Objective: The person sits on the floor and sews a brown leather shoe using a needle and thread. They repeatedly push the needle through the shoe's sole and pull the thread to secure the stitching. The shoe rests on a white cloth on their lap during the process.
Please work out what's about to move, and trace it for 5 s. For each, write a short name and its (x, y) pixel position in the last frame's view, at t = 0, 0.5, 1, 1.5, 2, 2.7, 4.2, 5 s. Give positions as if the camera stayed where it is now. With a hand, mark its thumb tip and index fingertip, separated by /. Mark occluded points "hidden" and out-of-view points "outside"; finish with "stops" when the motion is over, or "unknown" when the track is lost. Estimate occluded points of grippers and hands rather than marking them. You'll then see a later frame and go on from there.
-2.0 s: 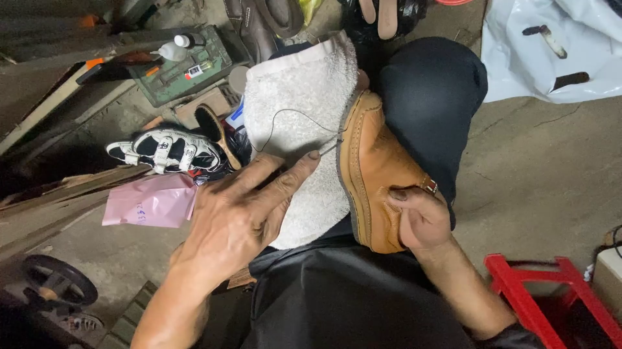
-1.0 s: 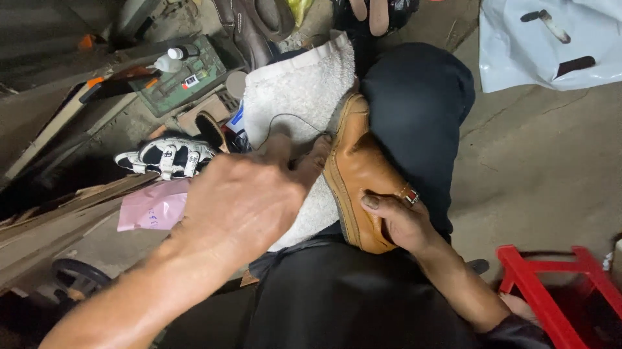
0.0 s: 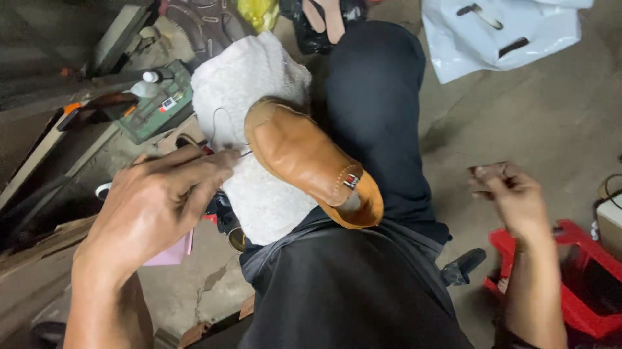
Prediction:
tan leather shoe: (311, 163) (311, 169) (312, 168) (319, 162) (319, 158) (325, 158) (333, 168) (339, 175)
sewing awl needle: (240, 154) (236, 162) (237, 163) (241, 148) (247, 133) (269, 129) (275, 127) (272, 117)
black sewing thread: (219, 110) (219, 110) (219, 110) (219, 110) (219, 110) hidden hidden (254, 89)
left hand: (220, 178)/(230, 173) (224, 187)/(228, 176) (228, 187)/(237, 171) (225, 160)/(242, 149) (219, 144)/(244, 135) (257, 134)/(271, 131) (287, 130)/(252, 127) (286, 122)/(249, 128)
right hand: (481, 172)/(475, 173) (403, 206)/(396, 191) (364, 206)/(353, 204) (331, 188)/(340, 188) (316, 162)/(323, 165) (327, 155)/(332, 164) (328, 163)/(318, 129) (292, 137)/(280, 101)

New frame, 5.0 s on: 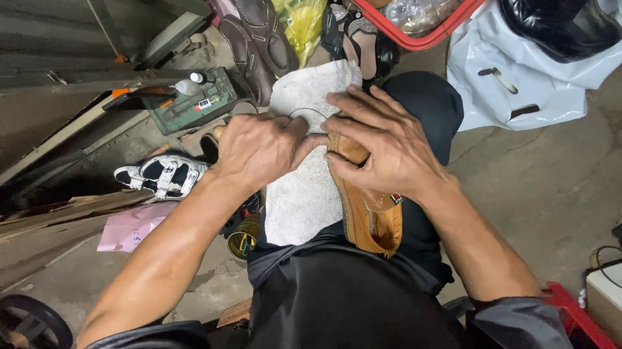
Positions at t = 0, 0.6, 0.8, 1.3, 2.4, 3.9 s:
sewing awl needle: (313, 136) (286, 143) (284, 138) (315, 141) (283, 144) (318, 136)
left hand: (326, 142)/(289, 141) (283, 154)/(277, 145) (245, 139)/(263, 133) (331, 146)/(301, 142) (276, 148)/(271, 137) (333, 143)/(307, 135)

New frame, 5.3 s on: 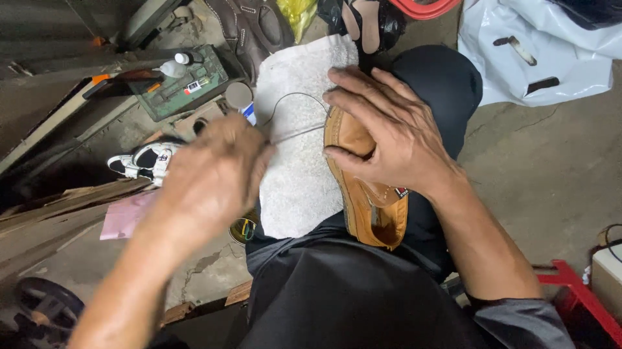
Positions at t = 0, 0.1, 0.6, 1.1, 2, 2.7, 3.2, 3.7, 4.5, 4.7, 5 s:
tan leather shoe: (363, 182) (363, 182) (367, 180) (369, 168) (369, 168) (369, 168) (362, 164) stops
sewing awl needle: (276, 142) (275, 161) (296, 168) (313, 130) (328, 135) (243, 143) (294, 152) (305, 147) stops
black sewing thread: (294, 94) (294, 94) (293, 100) (300, 113) (273, 134) (285, 128) (268, 107) stops
left hand: (278, 146)/(263, 150) (281, 169)/(266, 165) (303, 176)/(305, 171) (324, 136)/(318, 140) (333, 144)/(320, 153) (248, 151)/(246, 146) (278, 185)/(283, 156) (279, 174)/(294, 150) (271, 174)/(296, 145) stops
right hand: (324, 147)/(327, 96) (323, 146)/(327, 95) (331, 152)/(336, 91) (424, 217)/(430, 190) (433, 241)/(442, 263) (402, 208)/(397, 202) (378, 172)/(377, 177) (385, 180)/(380, 181) (383, 180)/(376, 174) (383, 180)/(377, 178) (380, 186)/(382, 194)

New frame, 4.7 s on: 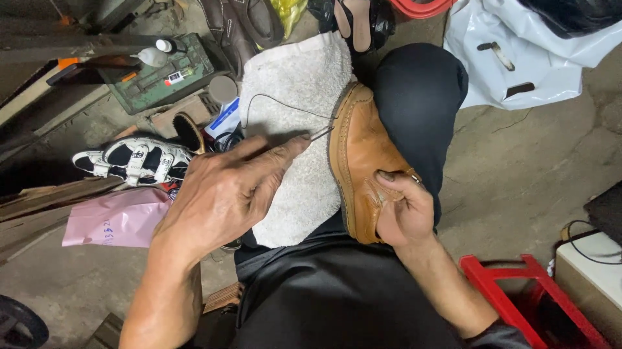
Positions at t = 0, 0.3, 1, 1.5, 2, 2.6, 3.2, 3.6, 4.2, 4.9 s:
tan leather shoe: (364, 163) (362, 163) (361, 168) (349, 172) (361, 177) (350, 165) (340, 168) (343, 167) (359, 167) (364, 160)
sewing awl needle: (314, 138) (313, 137) (327, 131) (291, 152) (294, 154) (307, 134) (308, 126) (315, 128) (313, 133) (211, 121)
black sewing thread: (274, 99) (274, 99) (274, 99) (274, 99) (274, 99) (274, 99) (274, 99) (277, 97) (283, 94) (279, 118)
left hand: (274, 170)/(302, 139) (274, 166)/(303, 140) (263, 162)/(310, 154) (268, 178)/(278, 167) (286, 177)/(288, 156) (289, 148)/(301, 137) (285, 131)/(302, 131) (283, 131)/(308, 128) (304, 149)/(307, 142) (254, 135)/(191, 135)
right hand: (383, 178)/(378, 176) (380, 184)/(384, 192) (366, 195)/(361, 177) (420, 213)/(418, 188) (492, 325)/(474, 319) (384, 166)/(388, 186) (387, 115)/(391, 117) (409, 128)/(419, 124) (442, 157)/(456, 137) (378, 186)/(361, 165)

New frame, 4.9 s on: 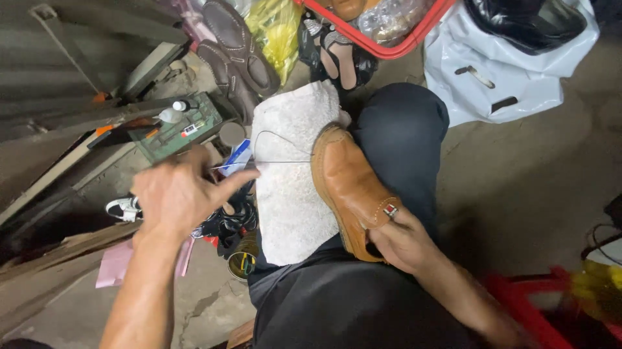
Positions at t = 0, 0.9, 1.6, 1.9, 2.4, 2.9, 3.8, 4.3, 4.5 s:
tan leather shoe: (354, 189) (350, 205) (364, 212) (359, 200) (358, 194) (358, 194) (358, 210) (363, 198) (363, 198)
sewing awl needle: (220, 168) (269, 184) (202, 226) (165, 248) (193, 211) (285, 188) (282, 163) (304, 171) (296, 191)
black sewing thread: (274, 161) (270, 150) (284, 147) (285, 154) (282, 146) (281, 150) (309, 166) (282, 146) (271, 175)
left hand: (255, 177)/(203, 180) (296, 187)/(293, 175) (234, 238)/(242, 229) (183, 243)/(183, 287) (192, 184)/(193, 197) (294, 169)/(279, 179) (305, 159)/(294, 169) (299, 159)/(311, 147) (303, 198)/(306, 195)
right hand: (368, 211)/(351, 194) (389, 206)/(387, 176) (330, 185)/(330, 137) (370, 204)/(373, 157) (434, 254)/(419, 248) (465, 248)/(477, 226) (326, 194)/(329, 137) (395, 279)/(379, 255) (437, 249)/(428, 227)

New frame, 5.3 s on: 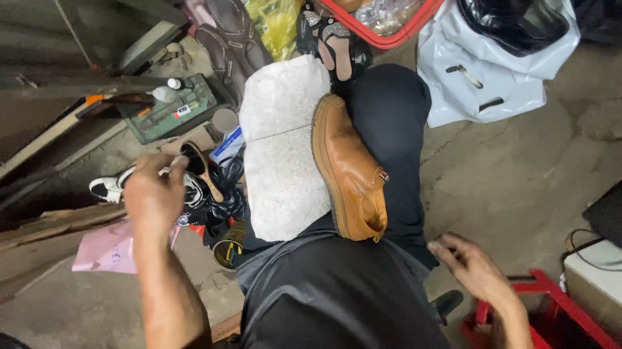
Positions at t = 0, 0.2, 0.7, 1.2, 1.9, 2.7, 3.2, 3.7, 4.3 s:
sewing awl needle: (170, 173) (236, 156) (283, 151) (295, 158) (304, 160) (249, 170) (308, 148) (310, 139) (309, 137)
black sewing thread: (277, 134) (281, 130) (246, 135) (248, 140) (260, 137) (286, 125) stops
left hand: (182, 161)/(179, 158) (252, 140)/(257, 117) (305, 142)/(311, 130) (301, 146)/(312, 129) (306, 151)/(321, 134) (257, 168)/(249, 142) (274, 176)/(298, 151) (275, 169)/(303, 140) (261, 155)/(302, 140)
right hand: (432, 246)/(435, 261) (423, 224)/(426, 210) (371, 210)/(372, 209) (385, 197)/(377, 185) (374, 212)/(357, 202) (349, 173)/(343, 163) (363, 190)/(359, 183) (357, 177)/(353, 166) (346, 183)/(340, 168)

